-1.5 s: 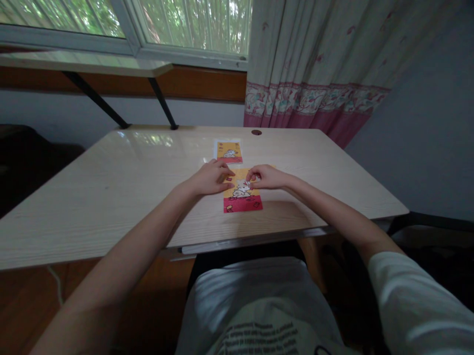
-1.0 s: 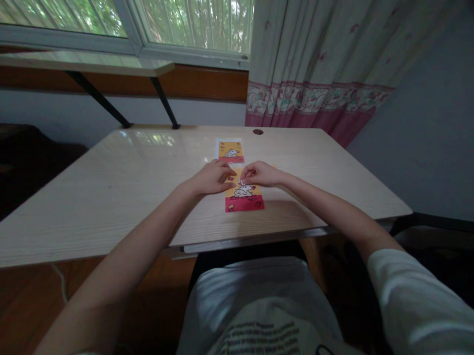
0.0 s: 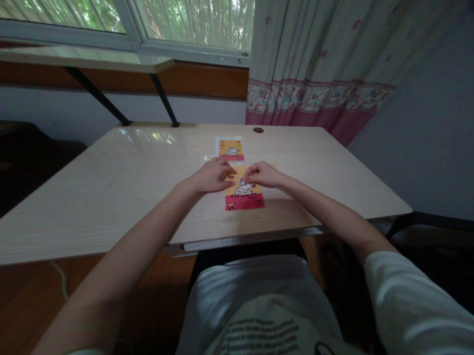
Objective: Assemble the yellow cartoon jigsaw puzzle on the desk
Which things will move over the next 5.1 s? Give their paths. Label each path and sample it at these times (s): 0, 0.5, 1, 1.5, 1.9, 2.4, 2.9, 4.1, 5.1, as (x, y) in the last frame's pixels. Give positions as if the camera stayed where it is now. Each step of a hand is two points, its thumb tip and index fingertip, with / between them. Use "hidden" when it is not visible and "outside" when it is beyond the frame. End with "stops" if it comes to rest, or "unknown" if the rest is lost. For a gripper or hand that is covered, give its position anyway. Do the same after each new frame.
white patterned puzzle piece: hidden hidden (275, 179) (275, 179) (275, 180) (263, 167) (249, 181) stops
left hand: (235, 183)/(235, 175) (235, 183)/(235, 175) (236, 184)/(237, 176) (237, 186)/(240, 186) (237, 187)/(241, 185) (237, 187)/(241, 186) (237, 187)/(241, 186) (241, 186)/(245, 185) (229, 179)/(231, 171)
right hand: (245, 181)/(244, 181) (245, 182)/(246, 181) (261, 164)/(261, 164) (279, 184)/(281, 180) (278, 184)/(278, 180) (265, 169)/(264, 166) (252, 182)/(248, 181) (251, 182)/(255, 178) (285, 182)/(286, 176)

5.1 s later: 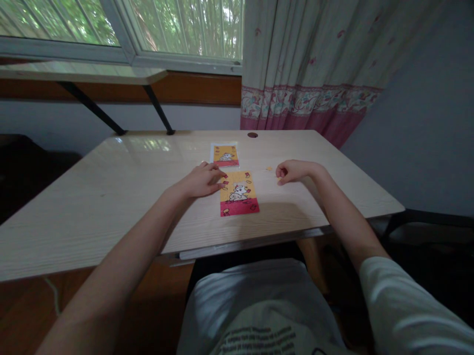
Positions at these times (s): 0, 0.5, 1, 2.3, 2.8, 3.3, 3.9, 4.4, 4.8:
yellow puzzle piece: (280, 180) (252, 171) (237, 173) (237, 182) stops
left hand: (224, 185)/(226, 177) (231, 180)/(232, 181) (233, 175)/(233, 178) (226, 186)/(231, 186) (226, 187)/(233, 186) (228, 188)/(233, 187) (223, 182)/(227, 182) stops
right hand: (279, 185)/(280, 179) (254, 172)/(254, 169) (241, 173)/(241, 172) (243, 184)/(243, 183) (243, 184)/(244, 184) (241, 184)/(243, 181) (274, 166)/(276, 167) (270, 173)/(272, 173) (271, 175)/(270, 171)

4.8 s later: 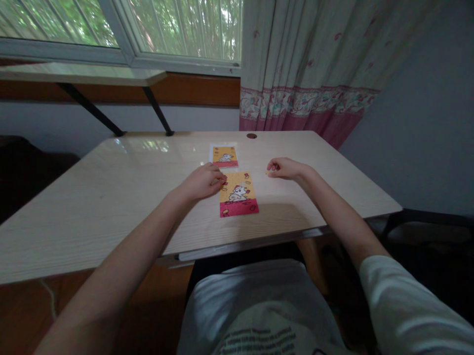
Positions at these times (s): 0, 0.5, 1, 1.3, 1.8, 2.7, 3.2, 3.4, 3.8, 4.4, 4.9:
yellow puzzle piece: (267, 173) (268, 175) (263, 174) (256, 166) (244, 174) (239, 179) stops
left hand: (222, 182)/(225, 184) (223, 182)/(225, 183) (223, 183)/(225, 184) (224, 182)/(225, 184) (227, 185)/(231, 185) (228, 188)/(233, 187) (227, 188)/(233, 187) (228, 188)/(233, 187) (231, 189)/(236, 187) (236, 190)/(239, 186) (233, 192)/(229, 176)
right hand: (270, 176)/(269, 171) (271, 179)/(268, 174) (264, 178)/(263, 172) (256, 167)/(255, 164) (244, 174)/(243, 174) (241, 181)/(240, 182) (242, 182)/(241, 184) (242, 182)/(242, 182) (244, 180)/(245, 175) (244, 180)/(246, 176) (247, 191)/(244, 175)

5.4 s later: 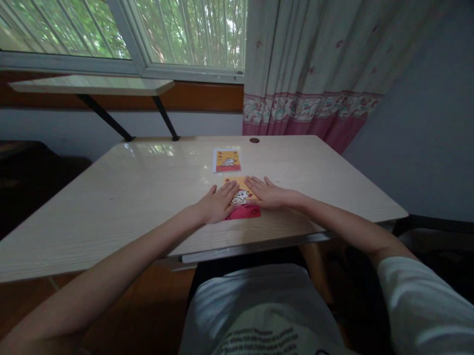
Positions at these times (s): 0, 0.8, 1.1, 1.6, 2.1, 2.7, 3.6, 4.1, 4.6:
cartoon reference picture card: (227, 160) (227, 160) (227, 160) (227, 160) (227, 160) (227, 160) (237, 160) stops
left hand: (240, 203)/(238, 186) (223, 212)/(225, 189) (224, 213)/(226, 189) (225, 213)/(226, 190) (226, 213)/(225, 189) (217, 182)/(216, 171) (223, 180)/(226, 172) (222, 182)/(223, 171) (218, 193)/(222, 180)
right hand: (247, 202)/(245, 182) (252, 206)/(247, 186) (249, 236)/(234, 208) (245, 196)/(241, 178) (256, 210)/(252, 182) (258, 186)/(252, 173) (255, 175)/(249, 171) (258, 176)/(252, 171) (260, 184)/(254, 174)

